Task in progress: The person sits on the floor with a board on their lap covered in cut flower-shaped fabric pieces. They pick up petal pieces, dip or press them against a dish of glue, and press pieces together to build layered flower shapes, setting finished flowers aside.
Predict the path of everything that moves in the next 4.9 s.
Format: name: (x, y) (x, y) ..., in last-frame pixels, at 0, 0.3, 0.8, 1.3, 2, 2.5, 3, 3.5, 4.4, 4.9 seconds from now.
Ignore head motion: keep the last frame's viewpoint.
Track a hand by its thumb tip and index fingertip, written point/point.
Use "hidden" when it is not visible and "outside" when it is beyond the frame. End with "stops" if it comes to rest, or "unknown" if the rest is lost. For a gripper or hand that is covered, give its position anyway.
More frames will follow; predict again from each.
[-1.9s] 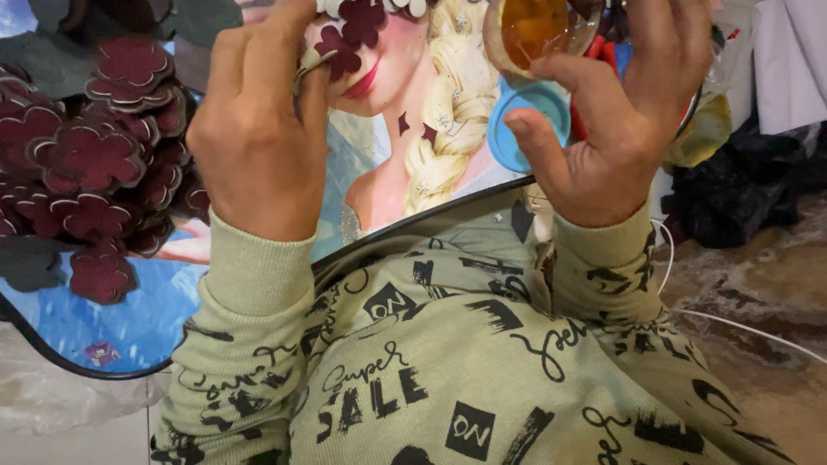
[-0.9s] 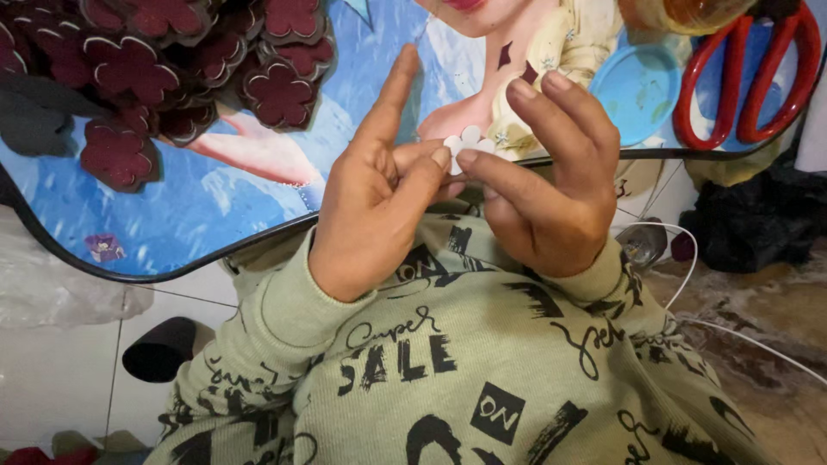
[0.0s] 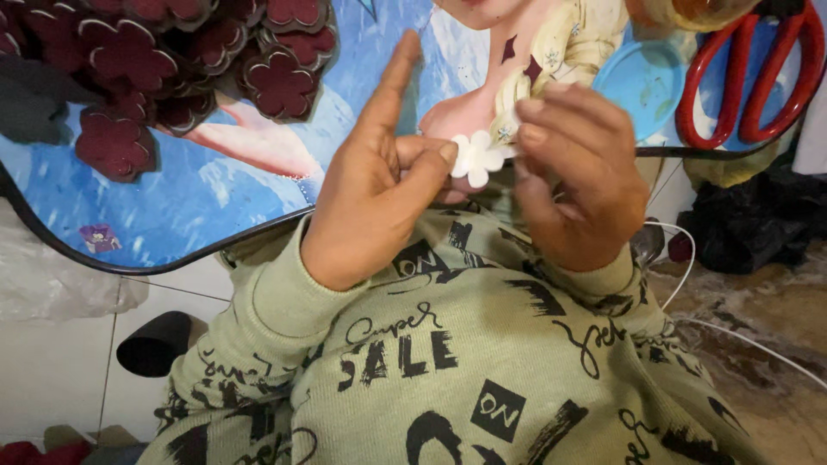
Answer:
maroon flower cutout with white back: (477, 158) (482, 173) (490, 131) (490, 132) (505, 133) (486, 153) (482, 131) (467, 128) (460, 138) (460, 140)
dark brown angular fabric piece: hidden hidden hidden hidden (459, 139) (458, 150) (455, 121) (456, 123) (460, 133) (460, 136)
left hand: (448, 156)/(403, 44) (462, 166)/(455, 85) outside outside (439, 134)/(458, 110) (447, 145)/(470, 105) (426, 129)/(427, 56) (426, 133)/(420, 60) (443, 148)/(386, 37) (449, 145)/(383, 36)
right hand: (523, 153)/(533, 130) (504, 157)/(530, 126) (509, 135)/(547, 80) (505, 137)/(544, 85) (531, 134)/(558, 56) (517, 145)/(537, 61) (506, 126)/(542, 49) (495, 128)/(535, 38) (506, 133)/(539, 44) (486, 141)/(530, 48)

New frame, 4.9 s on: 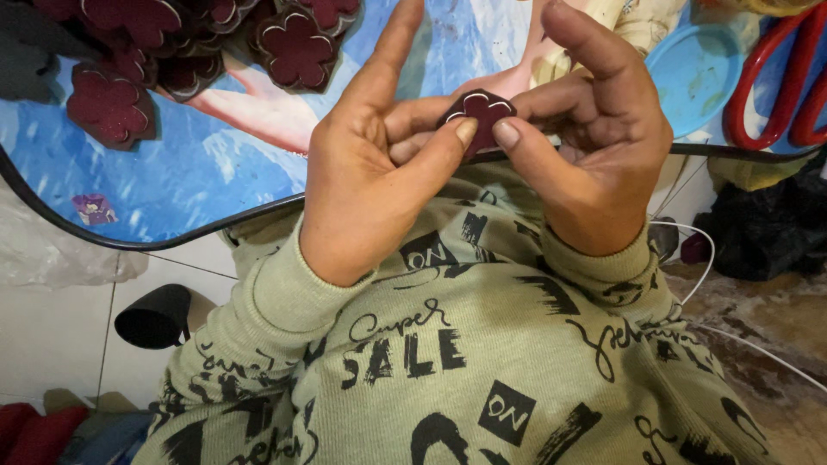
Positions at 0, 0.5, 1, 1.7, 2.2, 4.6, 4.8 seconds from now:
maroon flower cutout with white back: (481, 120) (482, 127) (481, 123) (473, 110) (608, 93) (597, 107) (602, 106)
dark brown angular fabric piece: (481, 116) (480, 124) (477, 121) (461, 111) (467, 108) (688, 62) (688, 62)
left hand: (469, 125)/outside (456, 132)/(389, 16) (459, 131)/(403, 18) (440, 110)/outside (438, 99)/outside outside (424, 130)/(438, 16)
right hand: (508, 123)/(565, 19) (512, 125)/(564, 19) (510, 115)/(568, 3) (488, 116)/(598, 32) (631, 109)/(801, 23) (628, 125)/(796, 51) (634, 122)/(809, 48)

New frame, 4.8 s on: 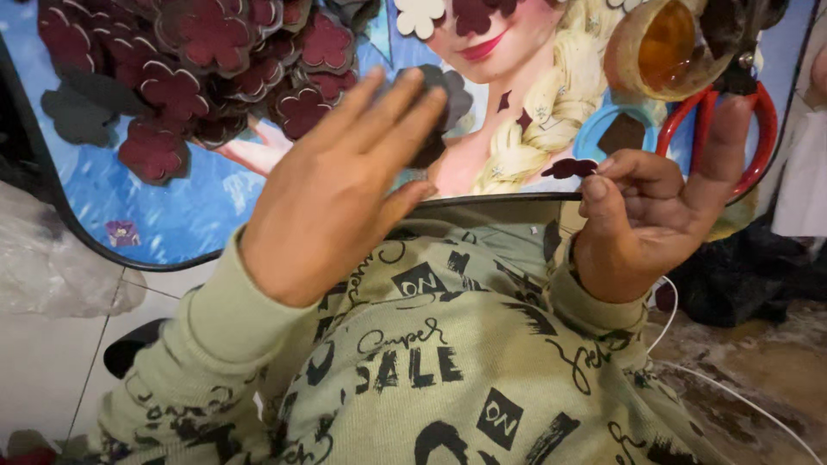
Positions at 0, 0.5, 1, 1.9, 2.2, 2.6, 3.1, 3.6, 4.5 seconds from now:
maroon flower cutout with white back: (571, 168) (510, 167) (434, 163) (519, 176) (470, 176) (477, 183) (474, 177) (475, 162) (481, 167)
stack of dark grey fabric flowers: (439, 96) (398, 108) stops
left hand: (419, 183)/(431, 98) (428, 138)/(415, 112) (424, 123)/(415, 113) (479, 177)/(476, 122) (469, 182)/(482, 154) (451, 197)/(473, 170) (450, 185)/(456, 144) (447, 165)/(452, 104) (458, 159)/(456, 96)
right hand: (598, 182)/(730, 129) (540, 176)/(673, 93) (465, 169)/(524, 75) (546, 175)/(675, 69) (601, 147)/(659, 99) (581, 108)/(633, 67) (588, 148)/(635, 107) (519, 204)/(517, 173) (546, 172)/(520, 154)

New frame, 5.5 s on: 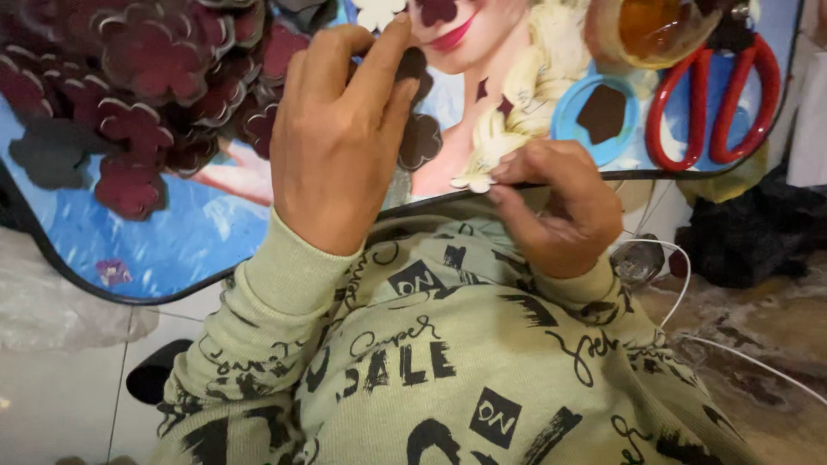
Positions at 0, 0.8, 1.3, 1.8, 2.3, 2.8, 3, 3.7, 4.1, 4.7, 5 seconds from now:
maroon flower cutout with white back: (476, 182) (482, 196) (480, 185) (471, 189) (469, 191) (468, 191) (468, 191) (467, 200) (472, 196) (449, 198) hidden
dark brown fabric backing piece: (417, 139) (428, 142) (467, 174) (469, 183) (468, 186) (468, 189) (468, 189) (467, 196) (472, 192) (448, 196) hidden
left hand: (402, 85)/(398, 36) (414, 154)/(406, 136) (439, 187)/(432, 102) (440, 194)/(428, 106) (450, 202)/(419, 94) (453, 199)/(403, 93) (456, 200)/(403, 93) (466, 199)/(394, 84) (471, 201)/(401, 94) (441, 201)/(401, 88) (292, 148)/(254, 69)
right hand: (492, 186)/(534, 141) (506, 197)/(560, 135) (513, 179)/(565, 88) (500, 180)/(548, 75) (498, 185)/(548, 83) (511, 183)/(559, 87) (511, 186)/(554, 90) (493, 193)/(549, 89) (496, 201)/(554, 91) (475, 215)/(568, 112) (590, 136)/(697, 74)

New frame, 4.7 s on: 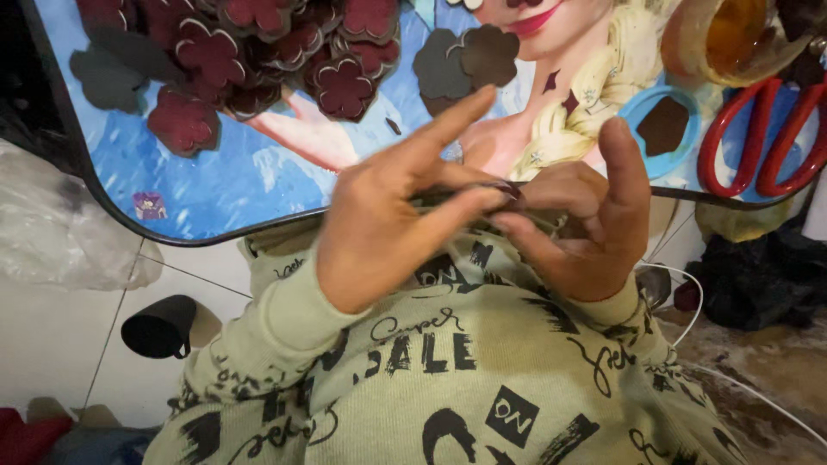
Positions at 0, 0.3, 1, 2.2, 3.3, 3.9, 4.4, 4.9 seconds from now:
maroon flower cutout with white back: (498, 194) hidden hidden (338, 124) stops
maroon flower cutout with white back: hidden outside outside (508, 142) (522, 169) (516, 185) (505, 181) (482, 180)
dark brown fabric backing piece: (498, 191) hidden hidden (338, 124) stops
dark brown flower-shaped backing: (490, 54) (490, 54) (490, 54) (490, 54) (490, 54) (490, 54) (473, 62) (476, 82)
left hand: (485, 197)/(470, 75) (347, 118)/(335, 28) (424, 40)/outside (482, 146)/(485, 75) (497, 165)/(490, 55) (487, 179)/(473, 62) (468, 113)/(462, 90) (465, 87)/(447, 82)
right hand: (506, 218)/(629, 128) (638, 157)/(765, 111) (630, 109)/(689, 61) (616, 158)/(669, 128) (550, 190)/(531, 166) (533, 188)/(579, 180) (525, 192)/(576, 150) (498, 188)/(571, 100)

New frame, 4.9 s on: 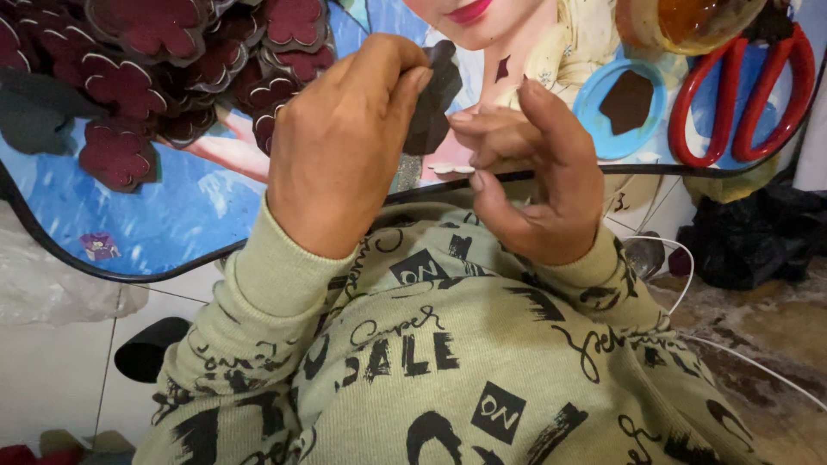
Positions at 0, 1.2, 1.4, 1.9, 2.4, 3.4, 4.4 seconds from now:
maroon flower cutout with white back: (454, 169) (480, 188) (453, 182) (487, 181) (479, 170) (464, 155) (461, 160)
dark brown flower-shaped backing: (434, 67) (411, 141) (412, 138) (407, 141) (459, 163) (461, 154) (458, 156)
left hand: (425, 72)/(405, 70) (412, 152)/(403, 106) (413, 149)/(401, 97) (386, 143)/(375, 75) (437, 160)/(423, 83) (454, 178)/(401, 75) (448, 164)/(375, 43)
right hand: (475, 175)/(535, 75) (504, 181)/(573, 69) (481, 176)/(524, 59) (505, 170)/(621, 10) (511, 163)/(592, 27) (498, 152)/(582, 31) (487, 161)/(561, 43)

